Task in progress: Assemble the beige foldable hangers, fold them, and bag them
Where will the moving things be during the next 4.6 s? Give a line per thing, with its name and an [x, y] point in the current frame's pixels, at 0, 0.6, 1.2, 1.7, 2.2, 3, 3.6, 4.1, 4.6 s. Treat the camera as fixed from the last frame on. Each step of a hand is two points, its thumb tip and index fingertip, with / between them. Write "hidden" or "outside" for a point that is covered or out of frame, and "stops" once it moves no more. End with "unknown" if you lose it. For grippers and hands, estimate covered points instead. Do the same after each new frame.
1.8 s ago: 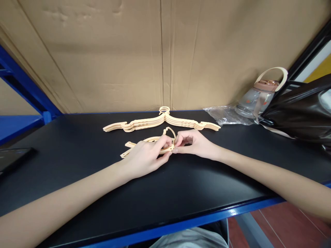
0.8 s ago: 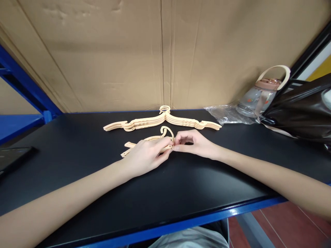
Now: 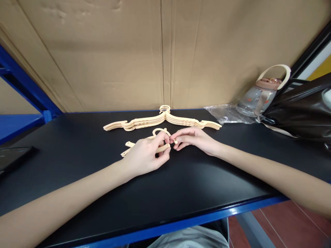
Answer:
beige hanger hook: [165, 131] [175, 146] [174, 146] [176, 145] [176, 141] [176, 147] [178, 152] [171, 156] [174, 153]
right hand: [175, 141]/[170, 140] [176, 148]/[172, 148] [175, 149]/[177, 151] [176, 149]/[171, 148] [174, 145]/[174, 146] [173, 153]/[173, 152] [175, 155]/[175, 157] [167, 162]/[169, 165] [171, 156]/[170, 158]

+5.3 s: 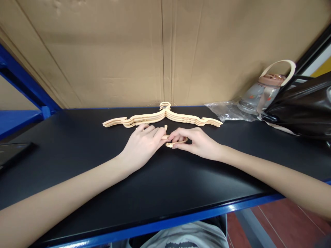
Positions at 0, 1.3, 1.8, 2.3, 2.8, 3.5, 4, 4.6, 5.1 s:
beige hanger hook: [183, 141] [179, 134] [178, 140] [177, 144] [177, 146] [177, 141] [177, 140] [178, 138] [178, 143]
curved beige hanger arm: [154, 139] [150, 144] [152, 146] [151, 147] [152, 149] [150, 146] [151, 145] [153, 142] [154, 143]
left hand: [166, 137]/[162, 139] [165, 146]/[163, 145] [167, 146]/[165, 146] [167, 147]/[164, 148] [166, 153]/[167, 148] [165, 147]/[167, 144] [164, 146]/[161, 146] [170, 141]/[167, 146] [170, 143]/[167, 148]
right hand: [173, 147]/[168, 143] [177, 137]/[175, 137] [174, 145]/[175, 143] [176, 148]/[173, 150] [174, 148]/[173, 151] [174, 146]/[170, 144] [174, 145]/[169, 141] [175, 142]/[171, 140] [175, 148]/[172, 147]

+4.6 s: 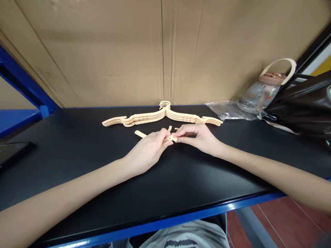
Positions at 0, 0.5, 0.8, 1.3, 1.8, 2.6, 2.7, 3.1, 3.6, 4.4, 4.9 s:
beige hanger hook: [178, 137] [178, 142] [180, 145] [183, 152] [181, 145] [183, 141] [183, 141] [179, 123] [170, 116] [177, 117] [179, 117]
curved beige hanger arm: [154, 141] [154, 142] [157, 143] [161, 146] [157, 144] [149, 144] [149, 144] [152, 144] stops
left hand: [171, 140]/[167, 145] [171, 142]/[168, 147] [173, 146]/[169, 152] [175, 156]/[171, 160] [174, 148]/[167, 153] [168, 144]/[166, 149] [167, 144]/[166, 149] [170, 145]/[172, 146] [171, 145]/[178, 138] stops
right hand: [175, 141]/[171, 139] [176, 147]/[172, 146] [179, 152]/[176, 149] [182, 159]/[181, 155] [178, 152]/[177, 147] [175, 148]/[175, 147] [175, 147]/[175, 148] [178, 138]/[179, 143] [181, 127]/[175, 115] [178, 134]/[173, 135] [180, 135]/[180, 136]

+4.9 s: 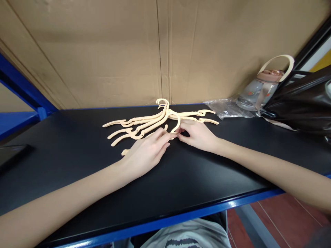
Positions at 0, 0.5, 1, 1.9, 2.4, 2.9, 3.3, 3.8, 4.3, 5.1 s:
beige hanger hook: [177, 116] [184, 126] [183, 138] stops
curved beige hanger arm: [151, 146] [156, 154] [155, 159] stops
left hand: [167, 144]/[174, 138] [175, 156]/[182, 149] [156, 126]/[153, 119] [142, 120]/[143, 121] [138, 119]/[140, 119] [141, 122]/[141, 120] [142, 120]/[141, 119] [141, 120]/[140, 117] [143, 120]/[141, 120] [141, 118]/[139, 119]
right hand: [179, 134]/[178, 136] [174, 135]/[171, 134] [186, 123]/[184, 109] [187, 118]/[186, 116] [192, 111]/[190, 111] [189, 118]/[187, 117] [187, 118]/[185, 115] stops

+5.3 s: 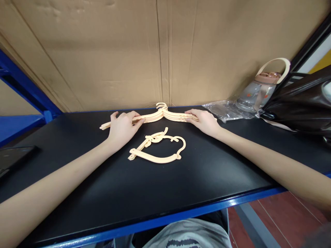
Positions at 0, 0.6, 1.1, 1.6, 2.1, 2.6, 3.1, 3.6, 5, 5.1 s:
beige hanger hook: [183, 139] [181, 151] hidden hidden hidden hidden hidden [178, 131] [156, 123] [157, 122]
curved beige hanger arm: [156, 160] [157, 164] [166, 157] [165, 157] [165, 157] [165, 157] [165, 157] [167, 156] [161, 151] [163, 151]
curved beige hanger arm: [147, 141] [148, 142] [145, 138] [144, 138] [148, 137] [147, 126] [166, 133] [187, 131] [182, 133] [183, 132]
notched beige hanger end piece: [155, 139] [153, 140] [149, 130] [153, 128] stops
left hand: [142, 120]/[140, 121] [162, 141]/[162, 139] [156, 131]/[158, 129] [154, 126]/[154, 124] [139, 143]/[141, 139] [148, 130]/[144, 134] [165, 143]/[155, 149] [171, 154]/[165, 149] [167, 154]/[167, 147] [168, 152]/[169, 144]
right hand: [188, 118]/[185, 114] [171, 163]/[169, 153] [180, 138]/[178, 144] [174, 142]/[172, 143] [174, 142]/[173, 143] [174, 144]/[172, 142] [174, 137]/[175, 141] [183, 111]/[185, 125] [173, 136]/[172, 137] [173, 136]/[171, 135]

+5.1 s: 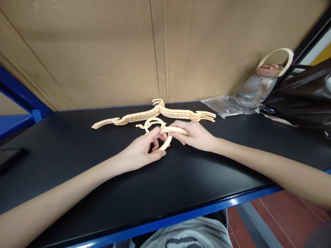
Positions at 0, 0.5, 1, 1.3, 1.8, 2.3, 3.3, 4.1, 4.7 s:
beige hanger hook: [153, 119] [146, 117] [147, 119] [150, 115] [153, 117] [154, 122] [151, 120] [155, 117] [157, 121]
curved beige hanger arm: [159, 150] [150, 149] [148, 149] [148, 148] [149, 150] [146, 151] [148, 160] [139, 157] [138, 163]
curved beige hanger arm: [180, 130] [180, 127] [181, 128] [181, 127] [180, 128] [179, 131] [177, 137] [175, 135] [174, 136]
left hand: [164, 152]/[165, 143] [164, 140]/[161, 131] [164, 140]/[163, 125] [163, 139]/[163, 124] [165, 142]/[164, 121] [164, 137]/[168, 131] [163, 135]/[158, 126] [163, 133]/[160, 141] [163, 138]/[159, 146]
right hand: [170, 134]/[167, 133] [172, 129]/[166, 126] [170, 130]/[170, 131] [170, 129]/[169, 129] [171, 131]/[169, 129] [170, 136]/[166, 129] [169, 142]/[161, 134] [166, 141]/[169, 140] [167, 141]/[170, 141]

